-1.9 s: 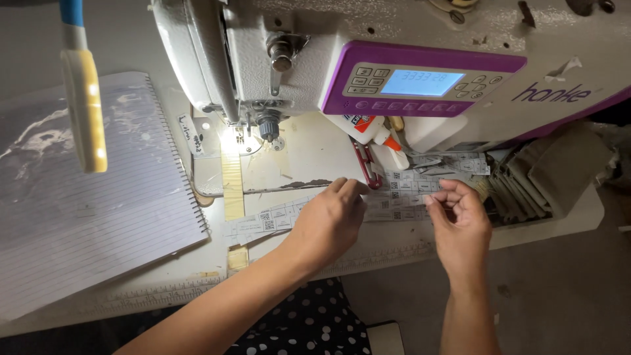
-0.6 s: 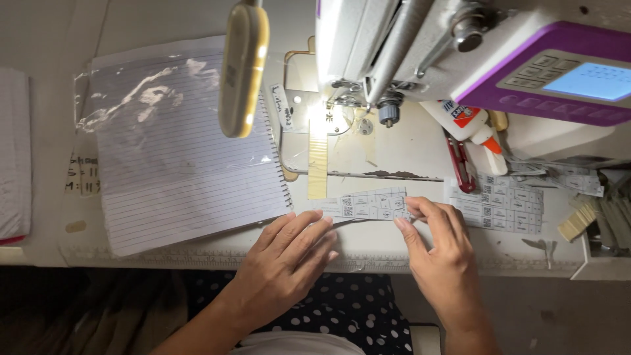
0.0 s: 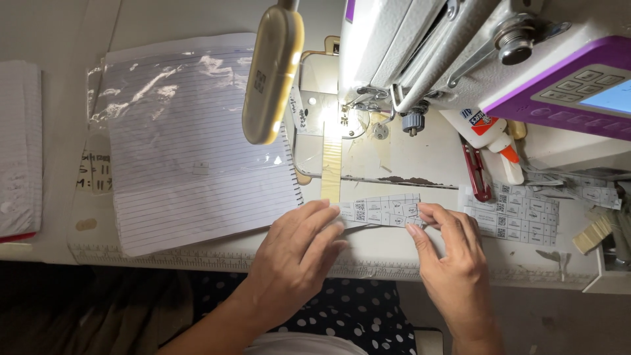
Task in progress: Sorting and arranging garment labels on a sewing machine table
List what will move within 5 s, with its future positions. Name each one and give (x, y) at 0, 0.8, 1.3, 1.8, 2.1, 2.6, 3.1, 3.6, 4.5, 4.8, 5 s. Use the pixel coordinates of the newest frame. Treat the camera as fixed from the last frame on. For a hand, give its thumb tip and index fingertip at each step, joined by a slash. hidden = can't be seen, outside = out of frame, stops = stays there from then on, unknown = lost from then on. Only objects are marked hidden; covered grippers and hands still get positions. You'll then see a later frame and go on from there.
bunch of printed garment labels: (375, 211) (372, 212) (367, 215) (365, 217) (363, 218) (364, 218) (366, 218) (363, 216) (372, 212) stops
white-backed garment label strip: hidden hidden hidden hidden hidden hidden hidden hidden (377, 222) (376, 235) (377, 236)
left hand: (349, 248)/(341, 224) (350, 223)/(348, 188) (322, 245)/(345, 232) (325, 255)/(334, 238) (334, 257)/(332, 239) (332, 259)/(331, 240) (331, 255)/(330, 238) (331, 255)/(327, 239) (347, 233)/(351, 218) (347, 236)/(355, 220) (346, 241)/(345, 236)
right hand: (415, 227)/(422, 210) (411, 227)/(396, 208) (411, 227)/(394, 218) (408, 229)/(390, 219) (408, 230)/(391, 222) (401, 230)/(394, 220) (409, 232)/(406, 217) (413, 232)/(410, 219) (413, 234)/(411, 220) (413, 242)/(411, 225) (412, 244)/(411, 228)

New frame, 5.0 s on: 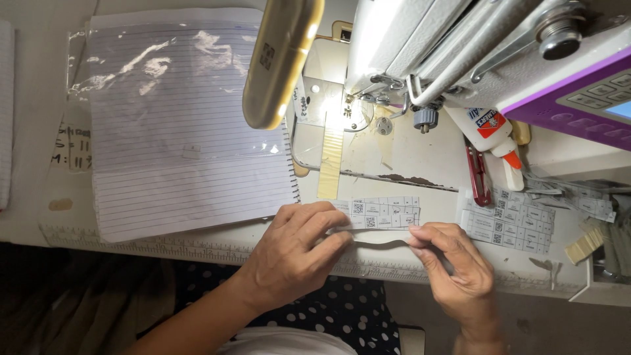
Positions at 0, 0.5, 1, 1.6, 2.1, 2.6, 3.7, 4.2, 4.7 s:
bunch of printed garment labels: (375, 212) (375, 212) (372, 215) (373, 215) (373, 204) (372, 203) (378, 204) (386, 202) (388, 201)
printed garment label strip: hidden hidden hidden hidden hidden (383, 191) (409, 170) stops
right hand: (414, 246)/(415, 230) (414, 253)/(415, 235) (405, 227)/(403, 214) (403, 227)/(397, 213) (406, 218)/(400, 206) (409, 218)/(406, 201) (404, 211)/(406, 188) (397, 216)/(398, 182) (398, 211)/(400, 187)

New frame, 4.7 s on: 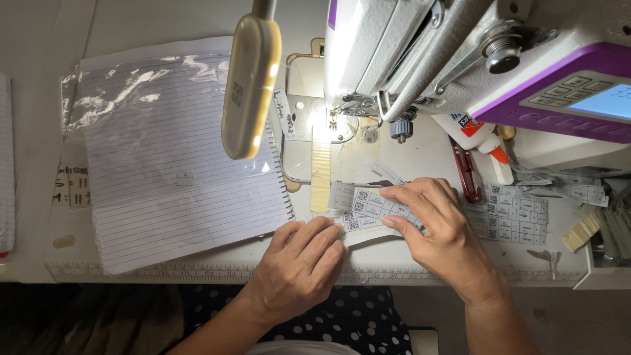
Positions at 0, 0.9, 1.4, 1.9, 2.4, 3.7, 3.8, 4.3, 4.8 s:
bunch of printed garment labels: (375, 207) (361, 213) (354, 213) (346, 220) (345, 219) (356, 220) (355, 219) (326, 221) (344, 223)
white-backed garment label strip: (369, 236) (367, 237) (360, 240) (362, 254) (359, 249) (369, 245) (369, 244) (354, 248) (366, 257)
left hand: (343, 246)/(339, 246) (347, 252)/(349, 245) (340, 271)/(341, 265) (343, 287)/(344, 271) (338, 278)/(342, 268) (333, 271)/(339, 261) (334, 270)/(340, 260) (335, 274)/(341, 262) (340, 259)/(343, 252)
right hand: (386, 216)/(385, 192) (390, 231)/(385, 213) (385, 250)/(381, 237) (372, 226)/(362, 212) (369, 219)/(361, 211) (391, 186)/(387, 166) (393, 185)/(386, 167) (339, 220)/(327, 210) (398, 239)/(371, 209)

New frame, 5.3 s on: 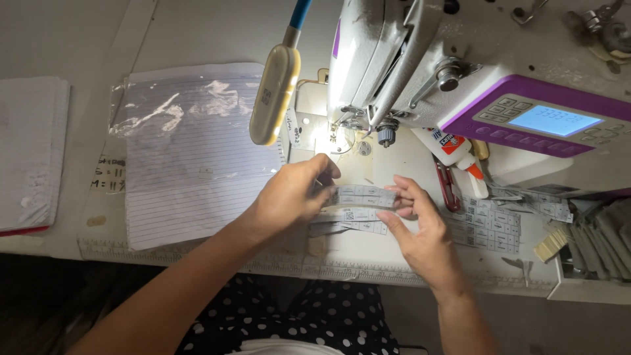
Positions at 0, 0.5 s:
right hand: (382, 218)/(400, 181) (337, 267)/(344, 228)

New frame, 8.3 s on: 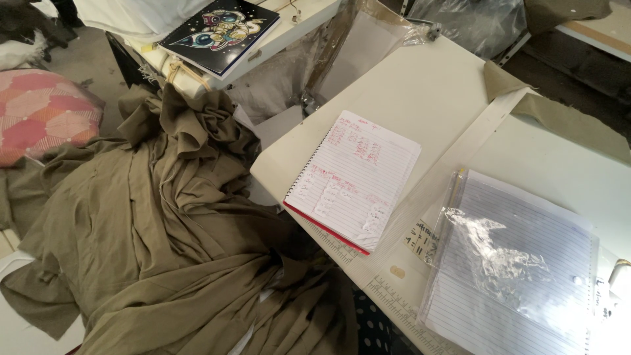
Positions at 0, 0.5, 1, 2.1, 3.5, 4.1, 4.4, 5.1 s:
clear plastic bag: (513, 251) (513, 251) (513, 251) (513, 251) (337, 158) (382, 161) (382, 161) hidden

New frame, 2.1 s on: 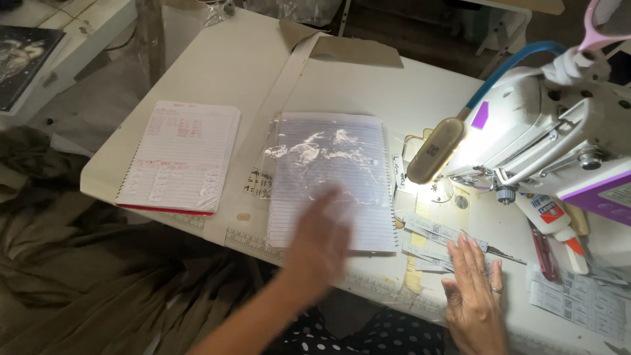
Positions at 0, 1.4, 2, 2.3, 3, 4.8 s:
clear plastic bag: (327, 163) (175, 141) (200, 127) (200, 127) hidden (225, 137)
left hand: (345, 225)/(333, 191) (163, 188)/(94, 182) (285, 215)/(264, 180) (284, 216)/(269, 179) (283, 219)/(272, 194) (219, 204)/(215, 181)
right hand: (446, 286)/(451, 244) (427, 281)/(440, 242) (437, 275)/(451, 237) (423, 277)/(441, 235) (452, 279)/(463, 242) (483, 183)/(473, 168)

